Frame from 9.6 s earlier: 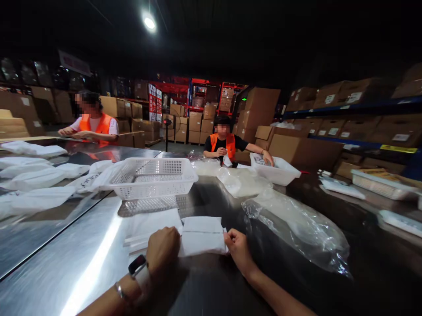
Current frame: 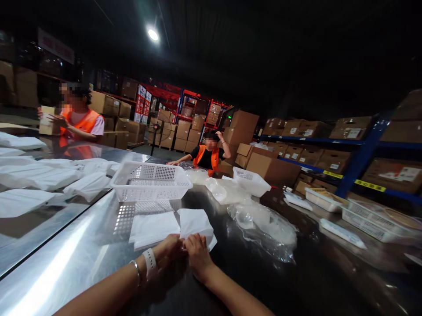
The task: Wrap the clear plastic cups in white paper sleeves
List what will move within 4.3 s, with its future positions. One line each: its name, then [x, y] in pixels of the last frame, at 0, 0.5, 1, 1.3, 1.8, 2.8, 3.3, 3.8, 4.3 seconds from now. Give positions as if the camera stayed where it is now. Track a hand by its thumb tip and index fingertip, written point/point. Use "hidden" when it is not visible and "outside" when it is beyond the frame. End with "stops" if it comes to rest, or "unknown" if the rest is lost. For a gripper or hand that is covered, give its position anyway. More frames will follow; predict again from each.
white paper sleeve: [196, 227] [201, 234] [207, 233] [204, 233] [202, 234] [199, 228] [198, 230] [197, 231] [197, 234]

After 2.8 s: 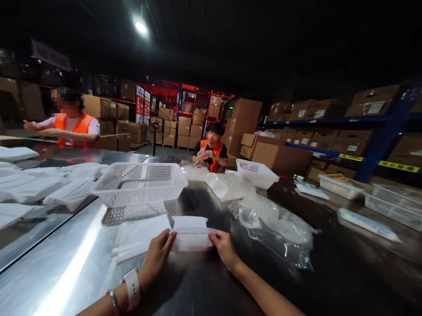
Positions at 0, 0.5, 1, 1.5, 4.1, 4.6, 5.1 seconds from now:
white paper sleeve: [140, 233] [140, 233] [140, 233] [140, 233] [149, 233] [159, 237] [176, 242]
clear plastic cup: [248, 216] [248, 216] [248, 216] [248, 216] [252, 233] [242, 228] [236, 220]
left hand: [178, 231]/[172, 244] [175, 228]/[170, 243] [170, 231]/[172, 243] [166, 239]/[167, 243] [140, 229]/[141, 234] [152, 231]/[160, 229] [162, 252]/[164, 263]
right hand: [209, 231]/[207, 242] [208, 230]/[210, 243] [206, 230]/[210, 243] [206, 229]/[208, 245] [244, 223]/[241, 223] [269, 216]/[264, 215] [233, 224]/[228, 225]

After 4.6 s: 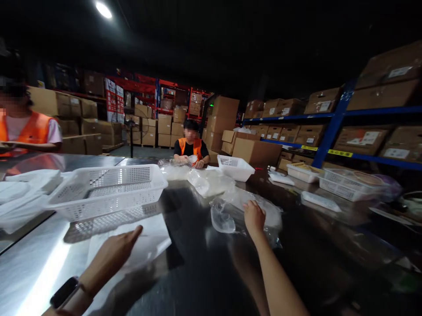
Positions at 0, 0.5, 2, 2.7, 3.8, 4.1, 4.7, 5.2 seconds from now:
white paper sleeve: [137, 243] [157, 246] [145, 233] stops
clear plastic cup: [223, 220] [216, 214] [196, 223] stops
left hand: [127, 238]/[138, 235] [140, 259]/[143, 270] unknown
right hand: [245, 206]/[242, 206] [213, 218]/[210, 220] outside unknown

